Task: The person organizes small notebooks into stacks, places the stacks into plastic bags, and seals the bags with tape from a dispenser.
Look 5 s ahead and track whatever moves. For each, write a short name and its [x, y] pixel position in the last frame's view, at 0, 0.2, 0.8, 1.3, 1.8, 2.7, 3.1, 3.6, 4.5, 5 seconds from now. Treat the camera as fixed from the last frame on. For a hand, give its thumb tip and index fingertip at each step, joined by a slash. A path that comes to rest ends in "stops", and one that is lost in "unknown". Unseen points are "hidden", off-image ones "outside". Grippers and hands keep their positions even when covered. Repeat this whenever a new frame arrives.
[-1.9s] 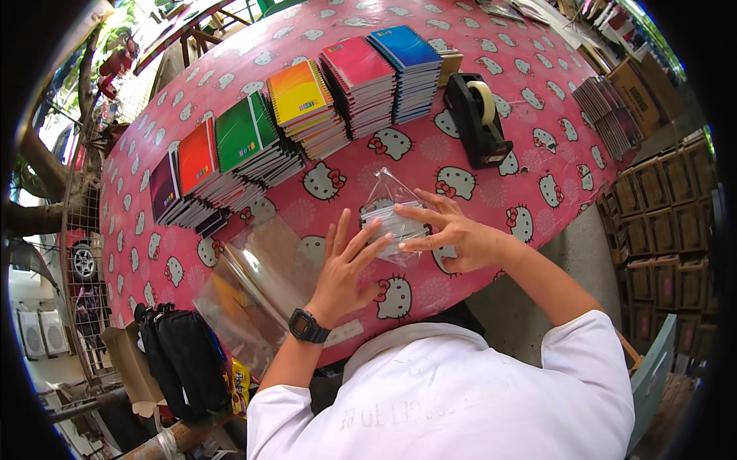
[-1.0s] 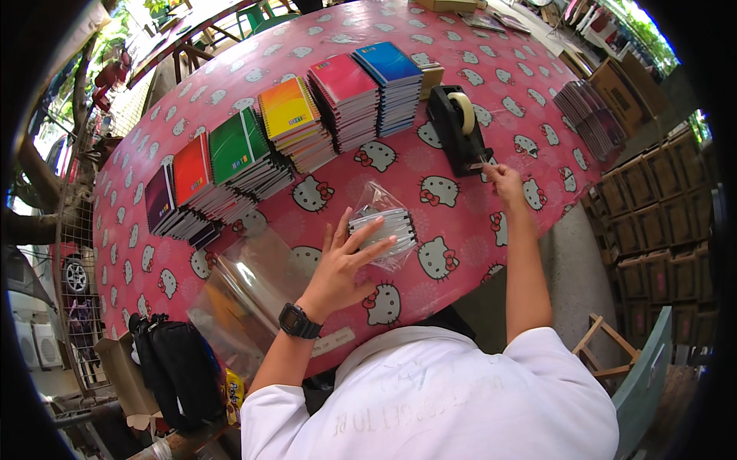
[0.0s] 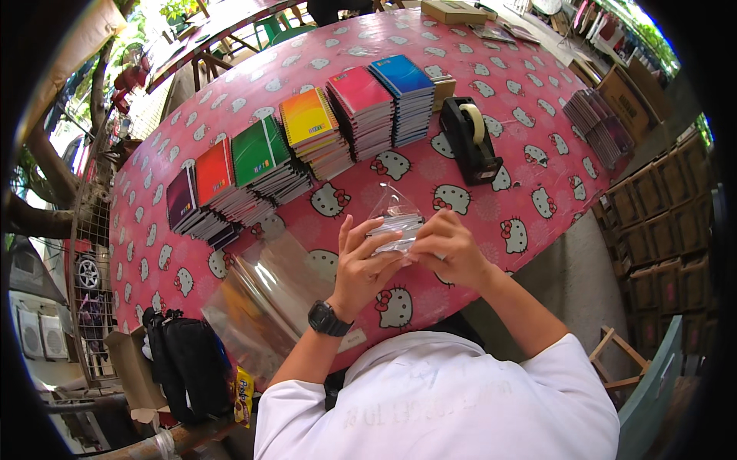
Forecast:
plastic-wrapped notebook bundle: [395, 233] [397, 237] [394, 247] [400, 250] [398, 252] [396, 251] [394, 250] [402, 256] [392, 261] [400, 258]
piece of clear tape: hidden hidden hidden hidden hidden hidden hidden hidden [486, 148] [399, 237]
left hand: [397, 269]/[399, 248] [396, 269]/[389, 250] [406, 271]/[390, 240] [396, 282]/[396, 226] [392, 271]/[397, 236] [400, 264]/[381, 230] [395, 256]/[368, 216] [393, 243]/[369, 204] [407, 295]/[405, 258] [412, 299]/[411, 254]
right hand: [416, 261]/[417, 247] [419, 263]/[422, 245] [414, 267]/[410, 257] [410, 246]/[405, 225] [409, 290]/[398, 257] [405, 268]/[407, 244] [404, 261]/[406, 249] [400, 244]/[410, 235] [491, 158]/[494, 160] [402, 245]/[413, 235]

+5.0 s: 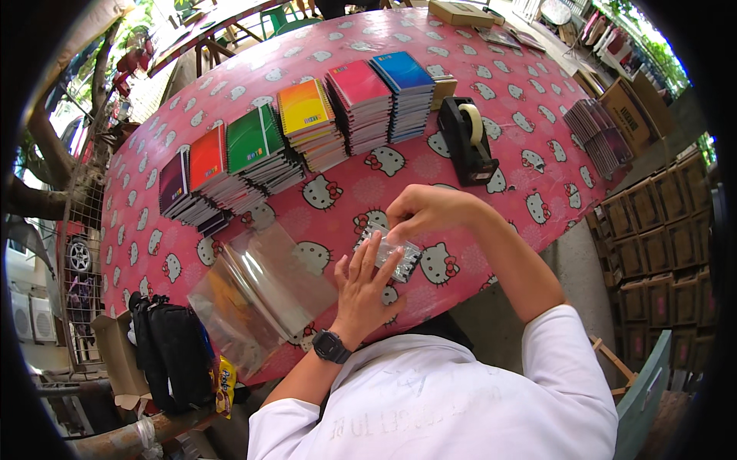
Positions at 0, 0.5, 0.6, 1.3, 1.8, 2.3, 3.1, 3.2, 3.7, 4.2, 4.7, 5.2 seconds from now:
plastic-wrapped notebook bundle: [389, 255] [386, 256] [394, 256] [526, 200] [616, 106] [607, 112] hidden hidden hidden hidden hidden hidden
clear plastic wrapping sheet: hidden hidden hidden hidden hidden hidden hidden hidden [231, 322] [244, 299] [355, 221] [350, 244]
pile of clear plastic sheets: [256, 293] [256, 293] [256, 293] [256, 293] [256, 293] [256, 293] [256, 293] [256, 293] [270, 290] [253, 298] [233, 300] [235, 297]
left hand: [400, 297]/[400, 252] [397, 297]/[417, 249] [395, 296]/[418, 246] [518, 214]/[499, 175] [531, 212]/[522, 190] [534, 189]/[528, 177] [335, 255]/[333, 249] [264, 305]/[262, 297] [209, 347]/[203, 341] [227, 310]/[201, 306] [248, 265]/[219, 258] [318, 256]/[320, 256]
right hand: [392, 242]/[403, 233] [395, 248]/[403, 240] [393, 246]/[397, 246] [525, 233]/[549, 192] [612, 117]/[622, 105] [601, 121]/[607, 110] [413, 242]/[407, 242] [347, 284]/[340, 284] [260, 333]/[261, 326] [257, 278]/[254, 277] [367, 252]/[370, 246] [349, 269]/[354, 261]

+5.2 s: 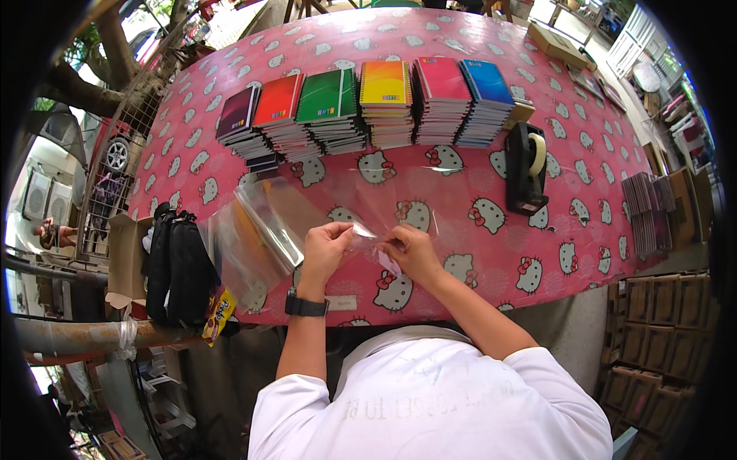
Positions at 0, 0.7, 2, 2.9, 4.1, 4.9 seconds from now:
clear plastic wrapping sheet: [389, 224] [363, 233] [402, 221] [399, 236] stops
purple spiral notebook: [237, 112] [237, 112] [237, 112] [248, 199] [378, 225] hidden
red spiral notebook: [278, 100] [278, 100] [278, 100] [278, 100] [305, 142] [393, 232]
left hand: [355, 224]/[356, 225] [246, 215]/[243, 227] [384, 240]/[381, 214] [245, 210]/[230, 199] [367, 213]/[367, 212] [383, 220]/[373, 219]
right hand: [379, 247]/[386, 242] [496, 203]/[490, 202] [425, 234]/[431, 208] [241, 177]/[241, 171] [340, 136]/[351, 125] [337, 92]/[359, 64]

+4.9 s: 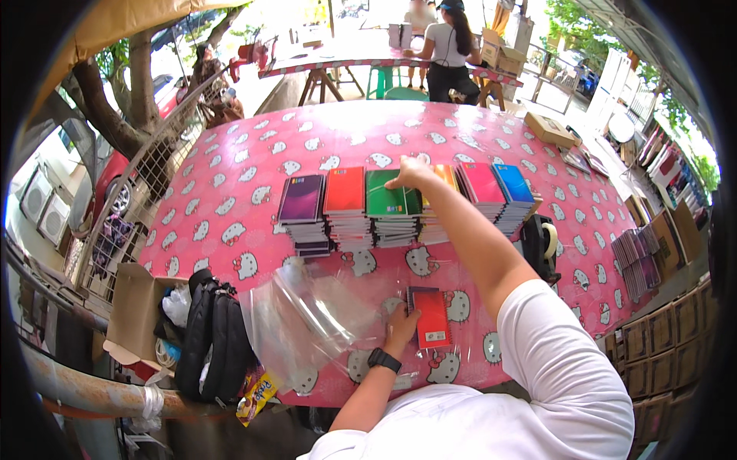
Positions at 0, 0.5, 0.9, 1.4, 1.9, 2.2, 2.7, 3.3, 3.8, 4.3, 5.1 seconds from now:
red spiral notebook: [431, 317] [438, 320] [435, 344] [430, 348] hidden hidden hidden hidden hidden hidden hidden
green spiral notebook: [391, 192] [446, 252] [428, 310] [427, 315] [454, 334] [457, 331] hidden hidden hidden hidden hidden
yellow spiral notebook: [443, 179] [443, 179] [443, 179] [435, 182] [434, 311] [438, 310] hidden hidden hidden hidden hidden
pink spiral notebook: [480, 184] [480, 184] [480, 184] [480, 184] [480, 184] [481, 188] [439, 313] [439, 314] [472, 276] hidden hidden
blue spiral notebook: [512, 184] [512, 184] [512, 184] [512, 184] [512, 184] [512, 184] [512, 184] [468, 263] [462, 314] [491, 328] [484, 330]
left hand: [423, 308]/[410, 307] [406, 298]/[414, 307] [420, 313]/[413, 309] [413, 306]/[407, 313] [423, 313]/[412, 311] [426, 306]/[415, 310] [422, 311]/[409, 310] [418, 307]/[410, 310] [457, 326]/[437, 297] [475, 338]/[469, 298] [470, 340]/[461, 306]
right hand: [387, 188]/[405, 162] [452, 266]/[455, 257] [450, 194]/[448, 178] [446, 180]/[447, 160] [468, 207]/[474, 199] [481, 180]/[486, 172] [480, 241]/[489, 239] [494, 271]/[492, 264] [489, 325]/[496, 296] [482, 340]/[489, 295] [472, 339]/[479, 301]

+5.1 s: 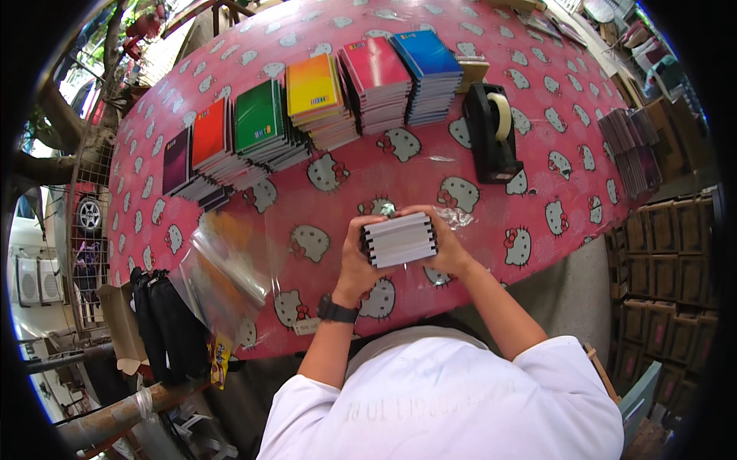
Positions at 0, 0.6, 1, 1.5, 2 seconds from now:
clear plastic wrapping sheet: [371, 236] [371, 236] [380, 224] [371, 221] [389, 213]
blue spiral notebook: [402, 258] [405, 226] [397, 212] [392, 211] [393, 218]
left hand: [403, 261]/[380, 221] [404, 228]/[393, 211] [392, 208]/[374, 206] [404, 220]/[372, 191] [368, 167]/[371, 170]
right hand: [405, 259]/[405, 210] [449, 230]/[463, 197] [462, 218]/[466, 213] [402, 261]/[396, 242] [411, 219]/[414, 206]

